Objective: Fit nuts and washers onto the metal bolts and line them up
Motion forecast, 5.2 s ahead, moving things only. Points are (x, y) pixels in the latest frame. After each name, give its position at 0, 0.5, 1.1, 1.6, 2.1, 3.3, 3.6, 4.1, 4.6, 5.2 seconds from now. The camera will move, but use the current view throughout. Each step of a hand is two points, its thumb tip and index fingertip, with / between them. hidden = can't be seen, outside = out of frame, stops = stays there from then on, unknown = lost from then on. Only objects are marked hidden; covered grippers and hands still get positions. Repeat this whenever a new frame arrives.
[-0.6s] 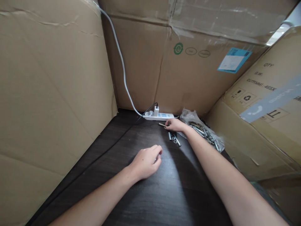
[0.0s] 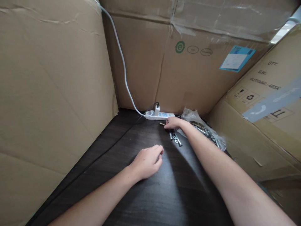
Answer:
brass-coloured bolt: (163, 124) (181, 121) (220, 152) (218, 154) (217, 152) (212, 151) (216, 151) (213, 156) (223, 153) (193, 160)
left hand: (160, 156)/(162, 157) (160, 145)/(163, 145) (165, 139)/(166, 138) (169, 129)/(172, 129) (182, 131)/(177, 128) (182, 131)/(181, 129) (184, 122)/(183, 126) (180, 163)/(179, 166) (186, 172)/(181, 182) (178, 162)/(175, 166)
right hand: (166, 129)/(168, 128) (179, 124)/(176, 127) (203, 148)/(205, 152) (204, 150)/(206, 154) (203, 151)/(206, 156) (198, 146)/(200, 153) (202, 145)/(203, 153) (200, 147)/(200, 156) (209, 147)/(204, 154) (179, 162)/(173, 158)

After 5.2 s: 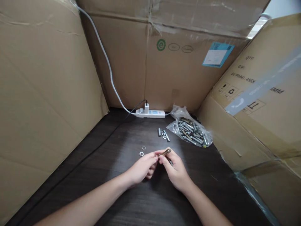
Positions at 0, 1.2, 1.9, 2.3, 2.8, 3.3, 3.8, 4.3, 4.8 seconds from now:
brass-coloured bolt: (166, 153) (154, 147) (154, 148) (154, 150) (155, 150) (155, 151) (155, 151) (159, 156) (157, 156)
left hand: (161, 157)/(158, 161) (153, 151)/(155, 156) stops
right hand: (161, 157)/(155, 154) (152, 170)/(151, 166) (156, 164)/(153, 161) (157, 166)/(155, 164) (155, 166)/(152, 165) (154, 166)/(153, 166) (167, 155)/(165, 154) (169, 153)/(166, 151) (168, 155)/(164, 149)

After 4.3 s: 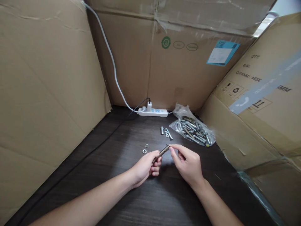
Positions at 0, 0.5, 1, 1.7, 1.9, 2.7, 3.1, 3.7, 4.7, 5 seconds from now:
small hex nut: hidden hidden hidden hidden hidden (171, 154) (168, 152) (166, 151) (166, 154) (165, 154)
left hand: (160, 152)/(160, 161) (159, 153)/(157, 161) (160, 152)/(163, 161) (159, 148)/(161, 159) (161, 148)/(161, 158) (161, 148)/(164, 154) (159, 147)/(160, 155) (159, 147)/(160, 155) (164, 153)/(164, 158) (162, 154)/(162, 159)
right hand: (172, 150)/(169, 148) (171, 152)/(167, 145) (170, 153)/(166, 148) (168, 156)/(163, 149) (166, 157)/(162, 151) (172, 158)/(170, 150) (168, 153)/(169, 148) (166, 151)/(167, 148) (169, 157)/(163, 152) (167, 157)/(160, 150)

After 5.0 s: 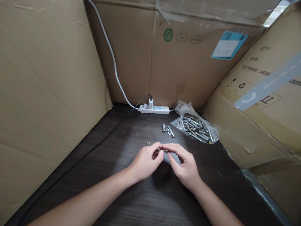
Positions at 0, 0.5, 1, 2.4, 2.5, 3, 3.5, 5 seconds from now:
left hand: (163, 151)/(164, 156) (161, 152)/(160, 156) (161, 152)/(160, 155) (163, 154)/(163, 153) (163, 155)/(163, 153) (163, 155)/(164, 152) (162, 154)/(163, 152) (164, 160)/(163, 158)
right hand: (169, 155)/(162, 148) (167, 153)/(162, 146) (166, 153)/(161, 146) (165, 152)/(163, 150) (166, 151)/(165, 155) (165, 151)/(163, 153) (165, 152)/(163, 151) (167, 151)/(169, 162)

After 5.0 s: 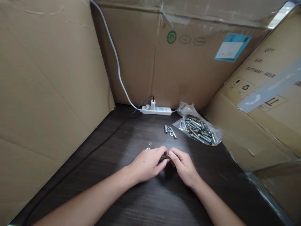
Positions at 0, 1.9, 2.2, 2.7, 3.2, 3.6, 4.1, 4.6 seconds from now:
brass-coloured bolt: (164, 156) (169, 151) (170, 149) (168, 153) (172, 158) (172, 159) (174, 159) (171, 159)
small hex nut: (167, 154) (171, 147) (169, 145) hidden hidden hidden hidden hidden
left hand: (166, 161)/(166, 159) (162, 163)/(168, 159) (162, 148)/(163, 148) (164, 150)/(162, 156) (165, 151)/(161, 160) (165, 151)/(162, 159) (166, 154)/(164, 160) (164, 148)/(159, 162)
right hand: (169, 152)/(172, 163) (167, 154)/(166, 157) (169, 153)/(167, 156) (170, 154)/(166, 150) (165, 159)/(165, 155) (165, 159)/(165, 155) (165, 159)/(168, 156) (164, 161)/(165, 155)

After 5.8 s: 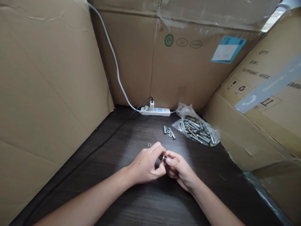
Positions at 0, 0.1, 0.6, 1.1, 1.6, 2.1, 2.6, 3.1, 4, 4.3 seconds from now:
brass-coloured bolt: (166, 159) (166, 159) (166, 158) (169, 158) (172, 158) (173, 159) (173, 141) (196, 119) hidden hidden
short silver sleeve: (165, 130) (165, 130) (165, 130) (165, 130) (165, 130) (165, 130) (165, 130) (165, 130) (162, 131) (152, 143)
long silver sleeve: (172, 134) (172, 134) (172, 134) (172, 134) (172, 134) (172, 134) (172, 134) (172, 134) (162, 140) (157, 142)
small hex nut: (164, 158) (164, 158) (163, 157) (166, 156) (164, 156) (167, 147) (169, 139) hidden hidden hidden
left hand: (162, 162)/(165, 160) (162, 162)/(165, 160) (162, 162)/(166, 159) (163, 160)/(166, 157) (161, 159)/(165, 158) (166, 156)/(164, 161) (156, 144)/(157, 145) (145, 148)/(150, 146) (147, 145)/(149, 145) (147, 144)/(152, 139)
right hand: (166, 159)/(161, 158) (165, 159)/(161, 159) (164, 157)/(163, 159) (166, 157)/(166, 158) (164, 159)/(165, 159) (164, 158)/(166, 159) (175, 142)/(173, 146) (195, 120)/(193, 119) (161, 131)/(162, 129) (161, 146)/(158, 140)

